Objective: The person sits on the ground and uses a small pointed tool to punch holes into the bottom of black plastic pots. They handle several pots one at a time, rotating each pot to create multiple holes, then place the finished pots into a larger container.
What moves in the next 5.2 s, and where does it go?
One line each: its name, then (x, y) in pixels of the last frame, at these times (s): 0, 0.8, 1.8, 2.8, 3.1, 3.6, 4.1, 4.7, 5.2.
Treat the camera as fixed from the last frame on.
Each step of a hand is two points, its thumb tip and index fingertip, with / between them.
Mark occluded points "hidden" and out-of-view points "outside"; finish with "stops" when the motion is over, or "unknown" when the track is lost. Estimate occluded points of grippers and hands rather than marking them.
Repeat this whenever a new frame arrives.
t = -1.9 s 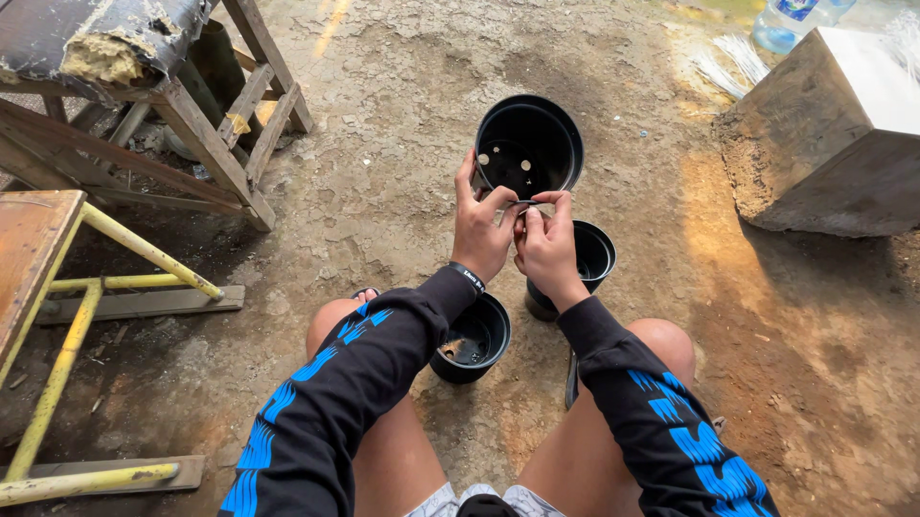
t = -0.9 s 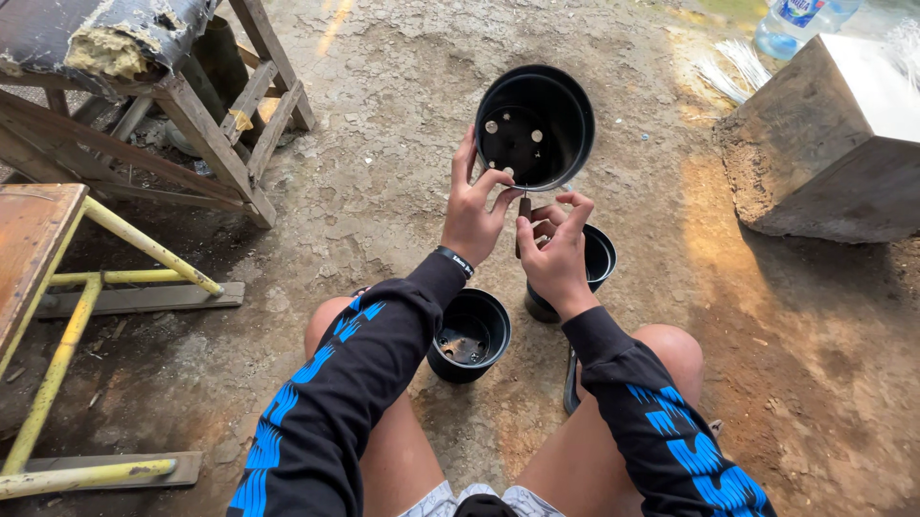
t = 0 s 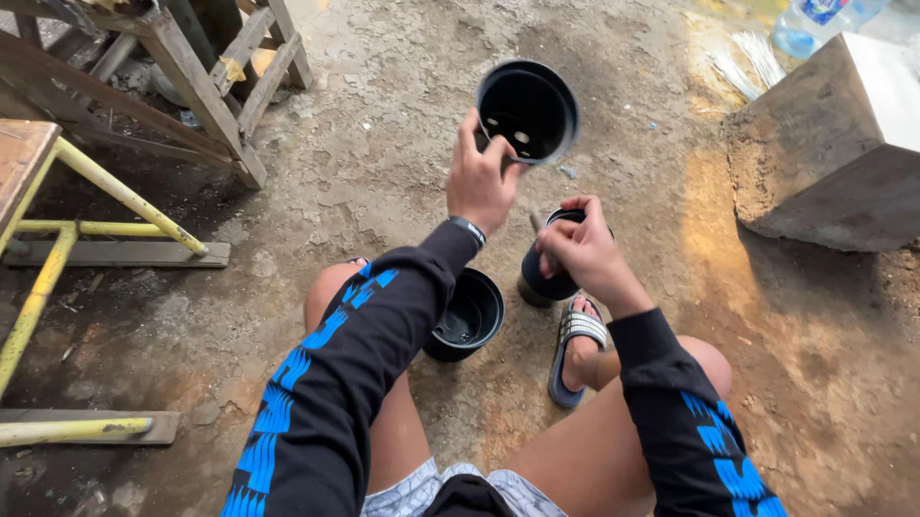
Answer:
black plastic plant pot: (525, 115) (462, 307) (457, 311) (463, 321) stops
black plastic plant pot: (561, 253) (592, 223) (580, 240) (535, 222) (528, 232) stops
small wooden-handled awl: (539, 228) (575, 239) (547, 246) (556, 233) (562, 221) (543, 219) stops
left hand: (524, 160)/(509, 152) (494, 344)/(480, 322) (445, 362)/(452, 358) (523, 237)/(519, 214) (524, 211)/(522, 199) stops
right hand: (548, 229)/(562, 204) (572, 248)/(594, 234) (544, 257)/(553, 252) (551, 221)/(552, 224) (565, 209)/(568, 187) (540, 215)/(553, 181) (536, 218)/(545, 184) stops

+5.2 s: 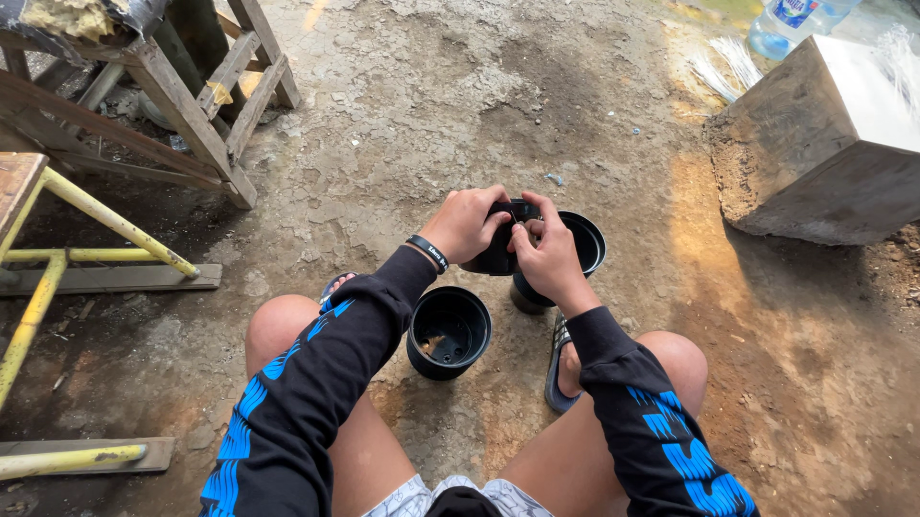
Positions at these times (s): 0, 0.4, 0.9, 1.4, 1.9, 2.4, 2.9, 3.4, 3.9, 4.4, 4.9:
black plastic plant pot: (497, 237) (497, 235) (498, 235) (497, 235) (495, 216) (500, 174) (504, 159) (508, 153) (482, 151) (476, 169) (445, 156)
left hand: (507, 215)/(503, 206) (507, 215)/(502, 207) (507, 216)/(502, 207) (507, 216)/(502, 207) (506, 218)/(503, 209) (512, 214)/(504, 214) (513, 218)/(514, 216) (512, 221)/(515, 216) (499, 207)/(501, 206) (499, 203)/(492, 203) (482, 181)/(474, 180)
right hand: (516, 227)/(523, 194) (516, 229)/(522, 195) (516, 227)/(522, 194) (515, 227)/(521, 194) (515, 228)/(518, 202) (517, 222)/(524, 202) (521, 220)/(530, 205) (524, 221)/(533, 211) (514, 222)/(537, 201) (511, 223)/(521, 225) (520, 226)/(527, 222)

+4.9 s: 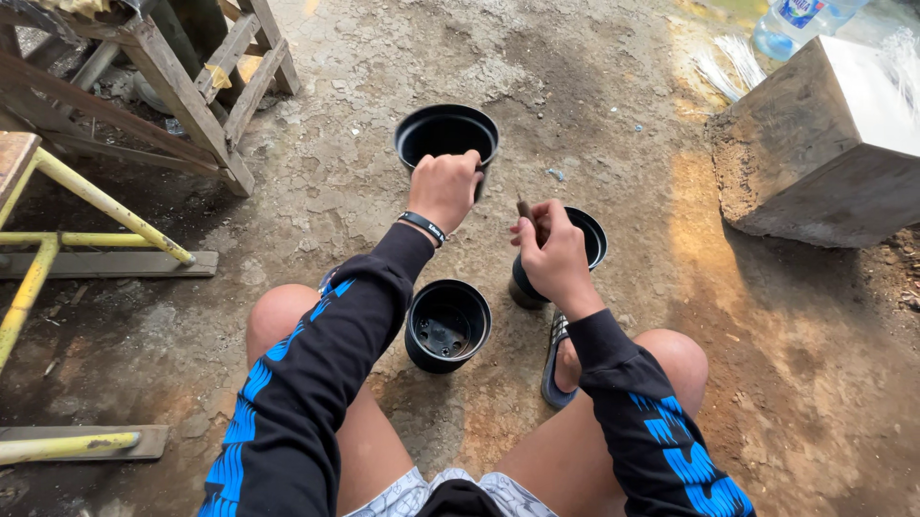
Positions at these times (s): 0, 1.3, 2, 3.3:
black plastic plant pot: (447, 148) (504, 240) (518, 249) (523, 250)
small wooden-handled awl: (526, 215) (567, 227) (609, 234) (614, 228)
left hand: (484, 174)/(476, 173) (475, 180)/(477, 182) (468, 234)/(474, 225) (468, 242)/(481, 234)
right hand: (522, 220)/(529, 217) (550, 230)/(549, 234) (588, 236)/(579, 236) (592, 232)/(582, 231)

